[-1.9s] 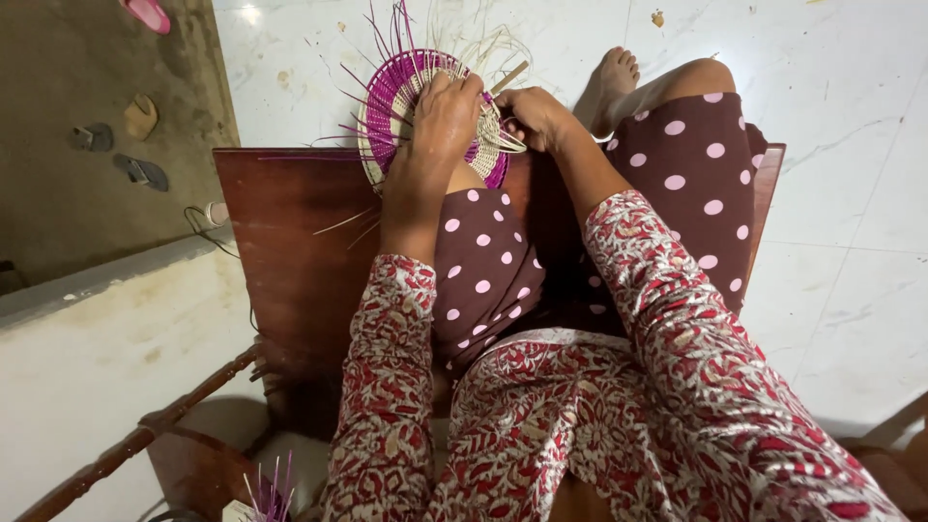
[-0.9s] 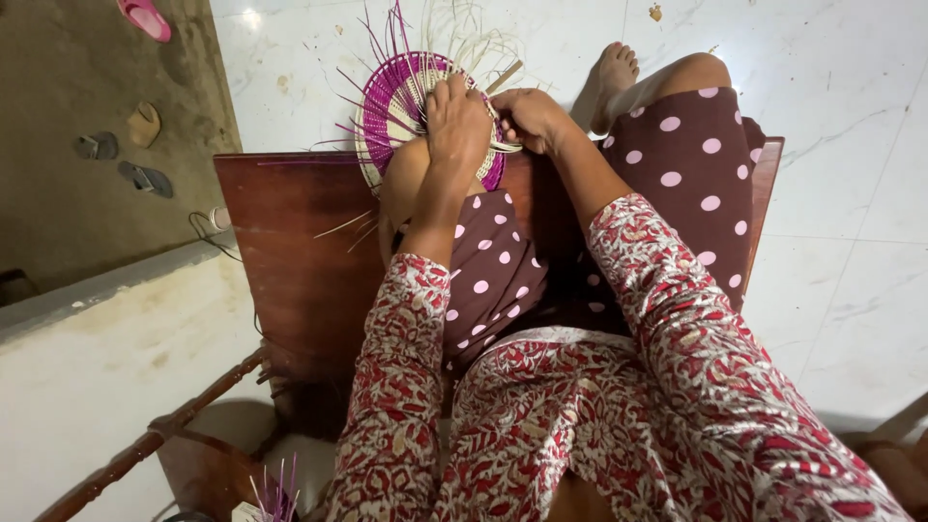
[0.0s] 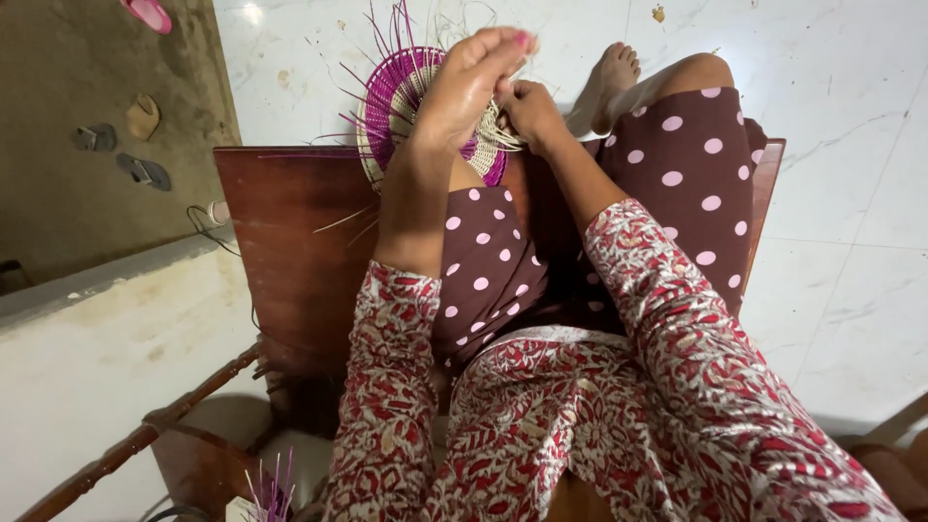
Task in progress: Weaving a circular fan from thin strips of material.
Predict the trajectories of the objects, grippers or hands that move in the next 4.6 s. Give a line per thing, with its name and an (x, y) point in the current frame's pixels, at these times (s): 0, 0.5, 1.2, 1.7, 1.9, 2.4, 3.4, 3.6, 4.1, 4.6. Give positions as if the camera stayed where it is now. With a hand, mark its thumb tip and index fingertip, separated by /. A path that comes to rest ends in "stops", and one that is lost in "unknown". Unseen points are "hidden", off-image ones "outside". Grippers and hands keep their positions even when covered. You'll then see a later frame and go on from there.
left hand: (523, 44)/(536, 45) (472, 90)/(478, 89) (480, 108)/(481, 106) (487, 99)/(463, 116) (484, 89)/(461, 111) (495, 51)/(509, 34) (484, 111)/(482, 104) (484, 99)/(485, 114) (493, 100)/(482, 112) (480, 74)/(474, 79)
right hand: (494, 85)/(496, 105) (492, 95)/(502, 100) (497, 100)/(497, 106) (493, 113)/(499, 104) (489, 108)/(497, 107) (497, 90)/(504, 104) (501, 98)/(499, 105) (502, 100)/(503, 105) (500, 100)/(498, 108) (480, 99)/(495, 104)

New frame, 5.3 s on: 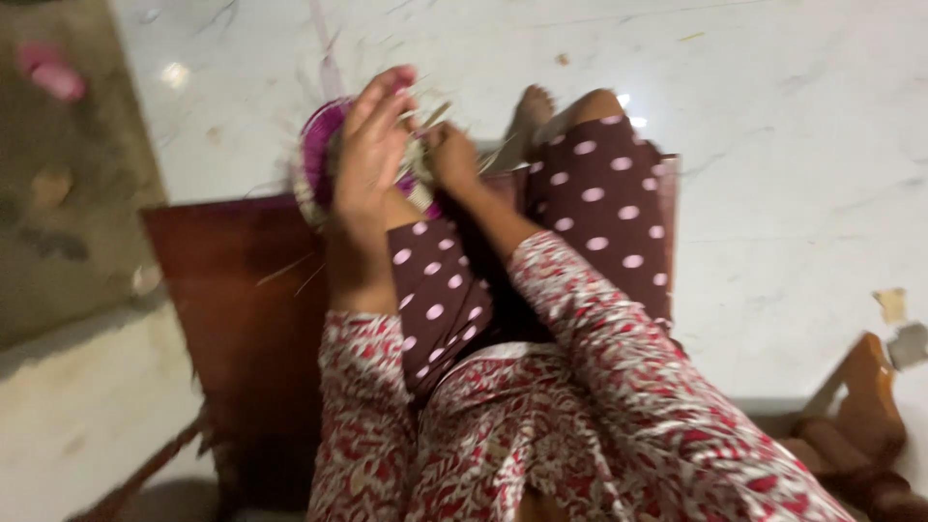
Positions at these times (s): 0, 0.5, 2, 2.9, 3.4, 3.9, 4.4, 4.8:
left hand: (404, 94)/(407, 70) (394, 120)/(398, 105) (405, 135)/(407, 124) (416, 141)/(400, 126) (409, 143)/(409, 143) (417, 145)/(407, 156) (380, 145)/(385, 148) (369, 172)/(362, 187)
right hand: (430, 130)/(431, 141) (422, 134)/(435, 142) (424, 137)/(432, 146) (425, 138)/(428, 147) (424, 141)/(424, 146) (424, 139)/(425, 145) (412, 117)/(425, 136) (388, 119)/(392, 127)

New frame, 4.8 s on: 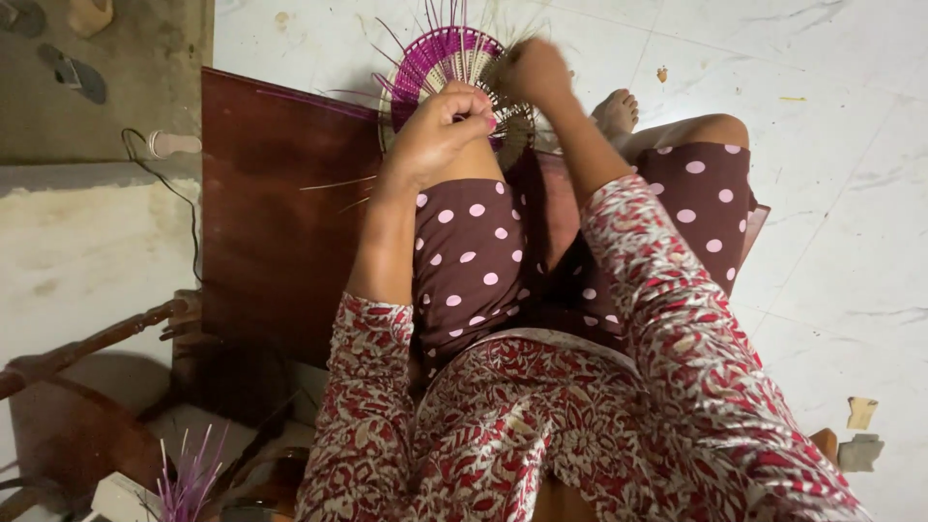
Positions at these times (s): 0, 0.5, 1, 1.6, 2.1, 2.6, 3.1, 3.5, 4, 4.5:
thin cream strip: hidden hidden (504, 117) (476, 130) (437, 117) (404, 139) (371, 161) (343, 180) stops
left hand: (493, 120)/(481, 132) (494, 102)/(497, 111) (484, 122)/(485, 134) (450, 142)/(450, 155) (390, 111)/(398, 115) (403, 201)/(397, 177) (450, 106)/(450, 126) (474, 120)/(472, 106) (471, 100)/(469, 104) (469, 107)/(471, 107)
right hand: (502, 74)/(502, 83) (549, 96)/(541, 112) (514, 107)/(534, 111) (520, 112)/(529, 107) (530, 117)/(532, 114) stops

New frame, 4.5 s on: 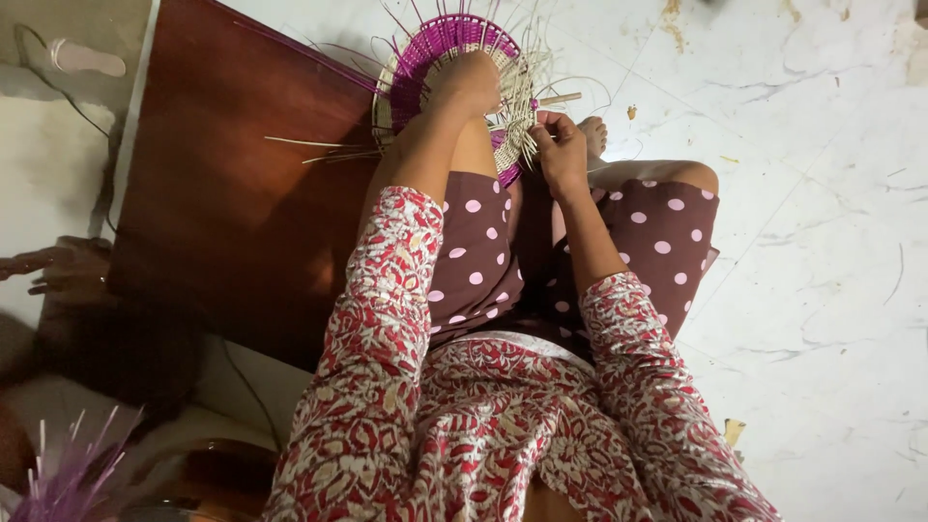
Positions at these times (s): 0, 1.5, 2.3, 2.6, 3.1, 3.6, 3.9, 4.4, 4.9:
round purple and cream woven fan: (454, 94) (456, 94) (471, 97) stops
left hand: (480, 104)/(485, 104) (492, 99)/(495, 119) (489, 113)/(493, 114) (481, 94)/(471, 107) (452, 100)/(446, 107) (504, 110)/(504, 120) (555, 114)/(559, 115) (549, 108)/(550, 113) (516, 115)/(523, 116)

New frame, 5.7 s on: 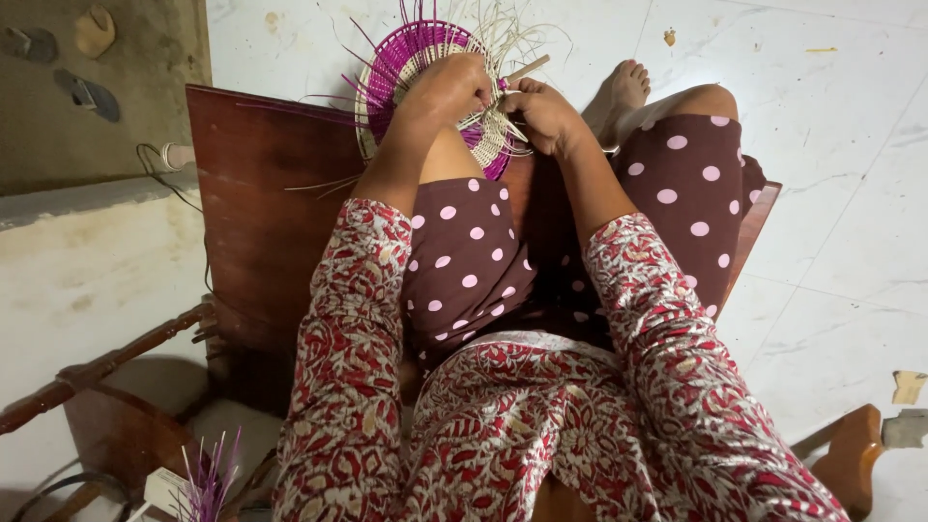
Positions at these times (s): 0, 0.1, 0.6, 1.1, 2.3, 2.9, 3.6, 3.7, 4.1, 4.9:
left hand: (486, 109)/(484, 112) (484, 110)/(481, 112) (485, 107)/(483, 107) (485, 109)/(480, 106) (432, 98)/(440, 90) (366, 122)/(343, 125) (433, 128)/(422, 138) (442, 135)/(440, 146) (426, 119)/(419, 129) (443, 106)/(438, 117)
right hand: (499, 110)/(515, 96) (499, 111)/(508, 89) (500, 109)/(503, 91) (497, 109)/(501, 88) (498, 106)/(506, 91) (503, 103)/(505, 85) (499, 99)/(510, 94) (514, 95)/(516, 83) (519, 99)/(513, 97) (506, 99)/(510, 90)

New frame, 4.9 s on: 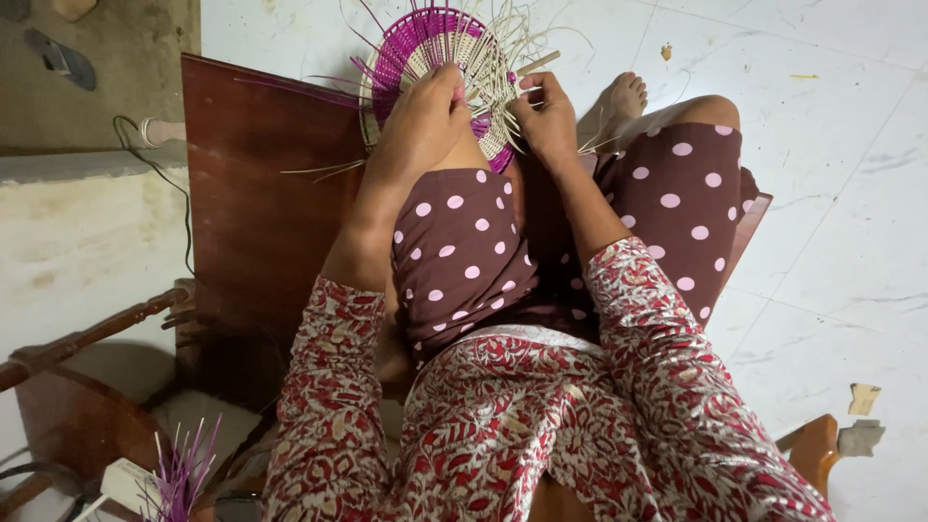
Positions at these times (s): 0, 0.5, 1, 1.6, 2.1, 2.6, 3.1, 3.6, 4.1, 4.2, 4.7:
thin cream strip: (478, 106) (480, 109) (443, 111) hidden hidden (335, 150) (335, 150) (335, 150) (335, 150) hidden hidden
left hand: (458, 99)/(453, 110) (458, 103)/(448, 119) (403, 103)/(410, 112) (372, 178)/(374, 179) (371, 155)/(377, 153) (458, 102)/(457, 95) (492, 68)/(495, 74) (519, 50)/(519, 57) (524, 42)/(528, 46) (525, 46)/(539, 42) (504, 14)/(512, 13)
right hand: (516, 100)/(520, 90) (515, 99)/(518, 90) (514, 105)/(515, 94) (521, 107)/(522, 90) (524, 111)/(529, 94) (497, 163)/(531, 142) (526, 156)/(538, 146) (529, 155)/(541, 149) (535, 68)/(525, 81) (542, 16)/(528, 51) outside/(560, 1)

